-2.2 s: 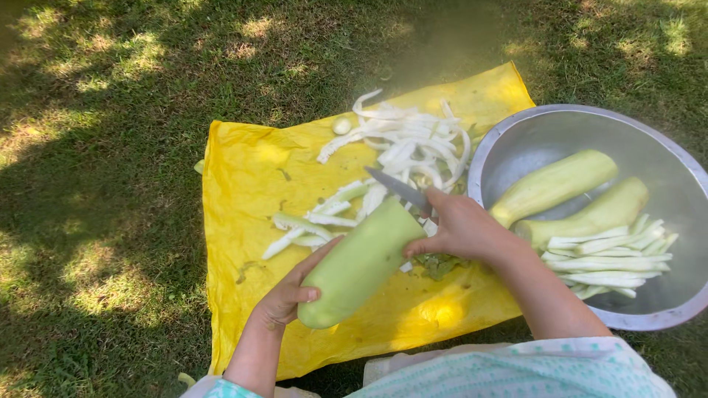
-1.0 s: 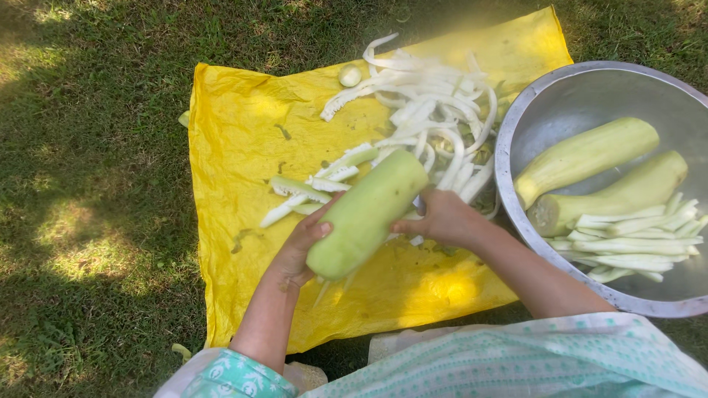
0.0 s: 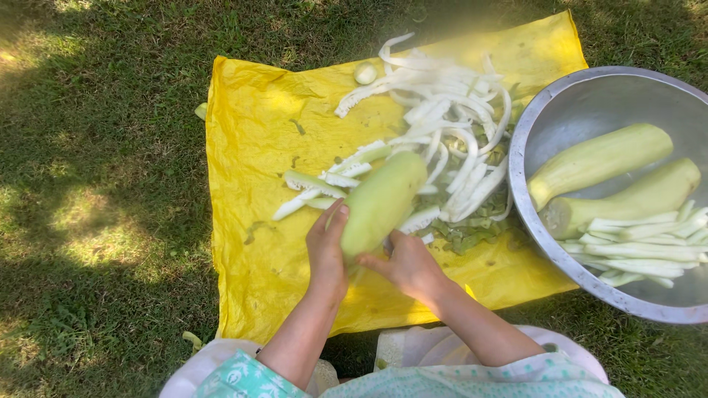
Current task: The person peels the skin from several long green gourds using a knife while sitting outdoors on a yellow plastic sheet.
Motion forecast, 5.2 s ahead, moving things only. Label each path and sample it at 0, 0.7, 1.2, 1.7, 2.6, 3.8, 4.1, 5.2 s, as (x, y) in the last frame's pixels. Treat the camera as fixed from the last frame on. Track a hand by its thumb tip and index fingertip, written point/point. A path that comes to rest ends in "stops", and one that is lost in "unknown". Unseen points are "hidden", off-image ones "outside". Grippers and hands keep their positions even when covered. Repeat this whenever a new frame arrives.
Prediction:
red-handled knife: (388, 243) hidden hidden hidden (413, 250) (431, 212) (433, 229) (428, 237)
peeled pale green gourd piece: (382, 208) (344, 206) (335, 191) (319, 187) (387, 187) (361, 218) (357, 222) (352, 216)
peeled gourd half with white flesh: hidden hidden (287, 174) (284, 191) (339, 207) (337, 219) stops
left hand: (344, 208)/(345, 200) (314, 191)/(353, 186) (313, 193)/(320, 175) (308, 194)/(296, 176) (322, 194)/(345, 187) (349, 227)/(376, 199) (345, 213)/(354, 189) (354, 216)/(350, 187)
right hand: (361, 263)/(383, 248) (354, 294)/(364, 269) (359, 269)/(372, 264) (356, 249)/(377, 278) (398, 206)/(395, 197) (422, 208)/(432, 218) (417, 221)/(435, 237) (408, 233)/(427, 251)

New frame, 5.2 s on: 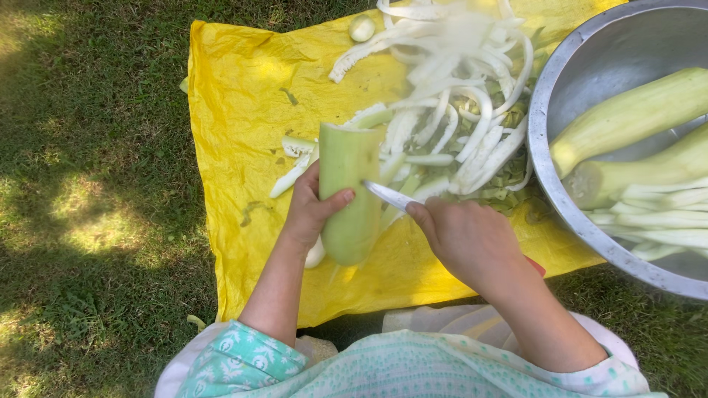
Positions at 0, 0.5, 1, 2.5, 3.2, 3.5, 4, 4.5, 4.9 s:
red-handled knife: (434, 214) (441, 223) (445, 217) (430, 219) (409, 274) (446, 273) (472, 274) (459, 260) (408, 191)
peeled pale green gourd piece: (351, 193) (358, 191) (355, 180) (347, 173) (346, 171) (349, 174) (349, 182) (347, 177) (342, 174)
left hand: (351, 194)/(348, 161) (364, 204)/(355, 164) (360, 207)/(345, 156) (361, 195)/(342, 158) (364, 200)/(341, 163) (364, 208)/(351, 176) (361, 221)/(350, 169) (335, 197)/(333, 154) (332, 190)/(324, 149)
right hand: (410, 211)/(433, 229) (417, 214)/(430, 226) (435, 213)/(445, 223) (403, 199)/(424, 219) (395, 214)/(400, 245) (409, 212)/(415, 242) (425, 208)/(435, 239) (444, 187)/(437, 219) (384, 200)/(414, 195)

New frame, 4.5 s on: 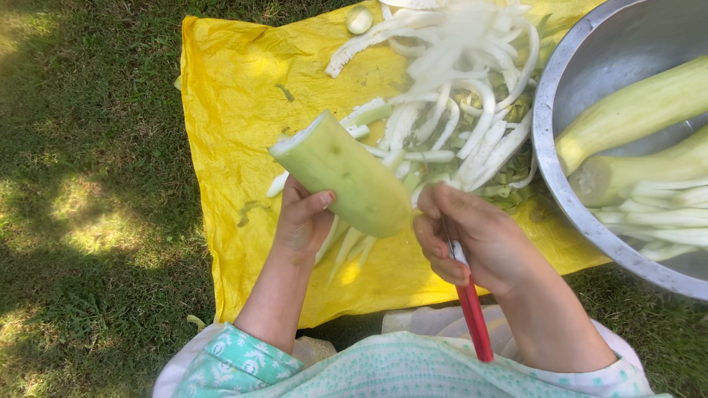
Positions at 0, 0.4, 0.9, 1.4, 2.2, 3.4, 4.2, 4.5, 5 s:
red-handled knife: (458, 260) (407, 188) (429, 226) (469, 176) (475, 156) (425, 171) (355, 228) (405, 231) (451, 143)
peeled pale green gourd piece: (343, 175) (338, 172) (329, 162) (404, 208) (343, 155) (366, 203) (337, 175) (336, 172) (371, 212)
thin white gourd strip: hidden hidden hidden hidden hidden hidden hidden (392, 147) (424, 128)
left hand: (330, 196)/(328, 151) (327, 188)/(319, 145) (305, 179)/(305, 138) (376, 214)/(402, 182) (316, 160)/(351, 153) (345, 192)/(371, 199) (316, 174)/(348, 167) (320, 172)/(336, 165) (346, 203)/(373, 212)
right hand: (442, 185)/(435, 218) (382, 197)/(413, 191) (418, 162)/(392, 196) (470, 133)/(443, 126) (477, 152)/(459, 160) (408, 188)/(430, 182) (339, 242)/(360, 238) (384, 186)/(391, 231) (421, 209)/(458, 157)

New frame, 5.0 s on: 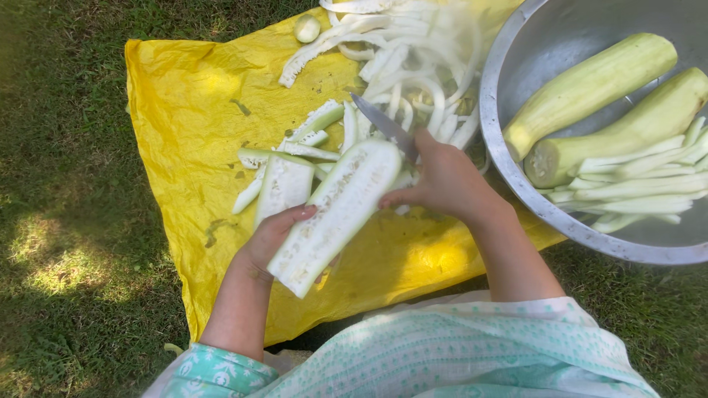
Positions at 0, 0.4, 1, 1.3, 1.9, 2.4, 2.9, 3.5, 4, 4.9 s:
red-handled knife: (404, 142) (405, 160) (368, 184) (348, 203) (316, 236) (400, 146) (411, 156) (396, 176) (371, 193) (328, 228)
peeled pale green gourd piece: (336, 217) (337, 227) (322, 204) (311, 197) (298, 177) (325, 194) (344, 225) (331, 215) (326, 206) (311, 171)
thin green gourd strip: hidden hidden hidden hidden (317, 177) (374, 138) stops
left hand: (309, 210)/(339, 216) (312, 216)/(338, 225) (302, 195)/(339, 191) (295, 190)/(329, 189) (278, 181)/(306, 172) (306, 192)/(338, 192) (326, 220)/(346, 226) (314, 211)/(339, 213) (314, 204)/(334, 202) (290, 180)/(314, 175)
right hand: (382, 209)/(413, 153) (385, 215)/(412, 178) (343, 209)/(383, 204) (320, 248)/(363, 221) (302, 241)/(328, 256) (371, 196)/(405, 164) (390, 216)/(413, 162) (375, 189)/(404, 202) (342, 219)/(388, 215) (300, 264)/(330, 223)

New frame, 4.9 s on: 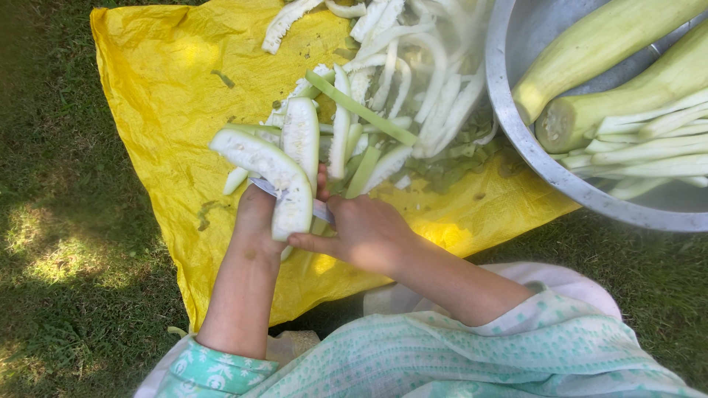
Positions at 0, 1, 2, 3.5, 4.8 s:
red-handled knife: (321, 210) (366, 153) (417, 129) (348, 174) (372, 149)
peeled pale green gourd piece: (301, 149) (315, 180) (341, 201) (318, 161) (316, 161)
curved seedy gourd slice: (274, 168) (301, 104) stops
left hand: (279, 159)/(305, 152) (308, 183)/(316, 158) (307, 222)/(336, 195) (297, 165)/(321, 164) (302, 179)/(321, 155)
right hand: (291, 250)/(324, 204) (365, 137)/(365, 171) (401, 197)/(421, 135) (310, 240)/(362, 183) (348, 139)/(365, 164)

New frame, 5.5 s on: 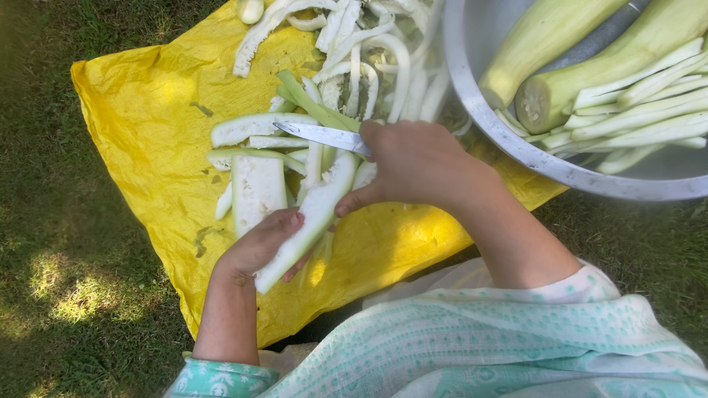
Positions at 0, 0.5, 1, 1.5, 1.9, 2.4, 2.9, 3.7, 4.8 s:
red-handled knife: (360, 144) (337, 160) (317, 188) (335, 161) (324, 181) (322, 170) (316, 187) (288, 227) (328, 138)
peeled pale green gourd piece: (310, 221) (301, 214) (293, 205) (302, 168) (299, 186) (288, 160) (285, 171) (288, 172) (297, 209)
curved green-edged gourd slice: hidden hidden hidden hidden hidden hidden hidden (264, 173) (273, 131)
left hand: (300, 212)/(326, 228) (290, 195)/(317, 220) (279, 178)/(305, 190) (253, 181)/(288, 162) (285, 190)/(310, 188) (241, 191)/(272, 161) (218, 198)/(278, 177) (223, 173)/(269, 151) (286, 189)/(316, 197)
right hand: (343, 223)/(377, 152) (319, 190)/(366, 171) (289, 223)/(336, 199) (298, 209)/(361, 182) (293, 217)/(349, 194) (297, 175)/(338, 192) (282, 242)/(340, 195) (269, 261)/(311, 243) (305, 214)/(346, 156)

